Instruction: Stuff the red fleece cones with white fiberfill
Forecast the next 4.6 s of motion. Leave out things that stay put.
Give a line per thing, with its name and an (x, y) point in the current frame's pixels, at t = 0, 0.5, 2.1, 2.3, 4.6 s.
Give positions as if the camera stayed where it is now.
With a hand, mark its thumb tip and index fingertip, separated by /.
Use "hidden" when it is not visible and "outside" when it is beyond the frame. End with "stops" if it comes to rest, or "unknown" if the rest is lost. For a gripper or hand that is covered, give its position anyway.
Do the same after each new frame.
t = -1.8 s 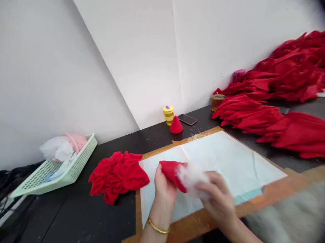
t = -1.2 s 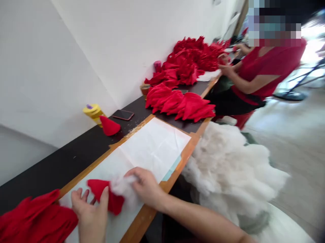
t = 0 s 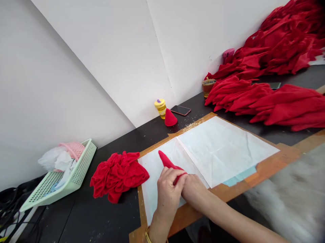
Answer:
red fleece cone: (170, 167) (172, 168) (164, 185) (158, 189) (168, 167)
wad of white fiberfill: hidden hidden hidden (175, 209) (182, 173)
left hand: (184, 174)/(187, 176) (184, 178)/(188, 178) (163, 177)/(159, 169) (160, 176)/(149, 170) (163, 159)/(169, 159)
right hand: (174, 184)/(180, 189) (172, 183)/(184, 190) (175, 194)/(172, 203) (172, 201)/(161, 203) (193, 170)/(185, 164)

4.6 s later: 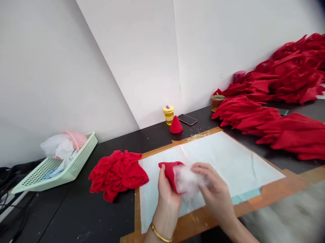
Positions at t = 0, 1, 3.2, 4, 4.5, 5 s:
red fleece cone: (171, 173) (162, 165) hidden hidden hidden (177, 169)
wad of white fiberfill: (187, 181) (174, 175) hidden hidden hidden (191, 180)
left hand: (167, 164)/(173, 165) (173, 171)/(169, 166) unknown
right hand: (199, 180)/(191, 173) (188, 186)/(175, 179) (178, 159)/(179, 165) unknown

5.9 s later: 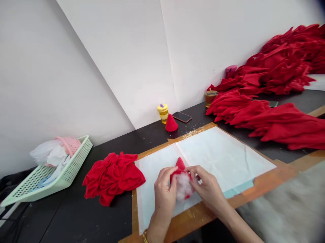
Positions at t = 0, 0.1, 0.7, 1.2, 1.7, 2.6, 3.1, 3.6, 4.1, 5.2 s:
red fleece cone: (179, 170) (181, 171) (176, 172) (179, 169) (163, 174) (162, 176) (166, 176) (172, 174) (162, 172) (176, 176)
wad of white fiberfill: (183, 186) (184, 186) (186, 182) (186, 181) (176, 181) (171, 182) hidden hidden hidden hidden
left hand: (172, 177)/(178, 169) (173, 177)/(179, 174) (176, 175)/(180, 171) (172, 179)/(167, 170) (158, 161)/(160, 160) (160, 166)/(163, 165) (171, 171)/(172, 168) (178, 178)/(170, 162) (163, 170)/(161, 164) (170, 175)/(161, 160)
right hand: (193, 179)/(194, 181) (193, 178)/(192, 178) (191, 177)/(185, 174) (193, 169)/(190, 175) (185, 177)/(180, 172) (180, 187)/(176, 179) (183, 191)/(179, 183) (184, 178)/(184, 167) (191, 191)/(186, 183) (184, 173)/(180, 174)

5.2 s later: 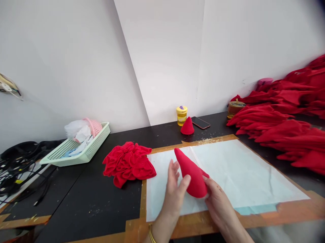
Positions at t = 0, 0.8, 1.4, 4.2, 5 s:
red fleece cone: (191, 175) (177, 173) (188, 178) (172, 166) (183, 168)
wad of white fiberfill: hidden (190, 185) hidden (178, 175) hidden
left hand: (187, 172)/(178, 157) (171, 161)/(177, 165) (195, 178)/(189, 169) (170, 158)/(176, 157) (184, 186)/(170, 161)
right hand: (200, 175)/(195, 175) (189, 186)/(184, 187) (195, 181)/(193, 175) (216, 178)/(213, 167) (194, 178)/(196, 188)

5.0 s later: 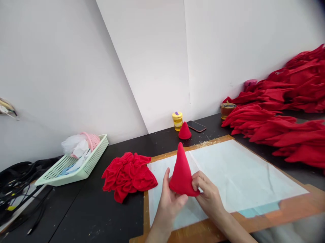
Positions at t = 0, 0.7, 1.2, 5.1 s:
red fleece cone: (183, 175) (175, 180) (183, 185) hidden
left hand: (186, 194)/(170, 169) (177, 190)/(172, 190) (175, 194)/(173, 196) unknown
right hand: (195, 184)/(197, 194) (184, 190)/(184, 176) (189, 191)/(193, 192) (200, 198)/(190, 183)

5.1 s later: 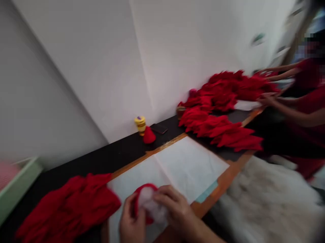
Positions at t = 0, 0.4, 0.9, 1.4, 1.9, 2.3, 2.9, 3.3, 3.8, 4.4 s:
red fleece cone: hidden (145, 202) (150, 196) (139, 205) (145, 203) (147, 199) (147, 200) (147, 207) (151, 202) (145, 201)
wad of white fiberfill: (151, 205) (158, 209) (159, 207) (142, 212) (153, 217) (147, 214) (150, 213) (152, 228) (155, 222) (154, 218)
right hand: (163, 208)/(152, 197) (170, 204)/(157, 201) (166, 197)/(162, 191) (155, 215)/(150, 204) (161, 201)/(156, 195) (159, 204)/(157, 200) (163, 210)/(161, 208) (166, 221)/(166, 221) (165, 216)/(168, 214) (162, 207)/(163, 203)

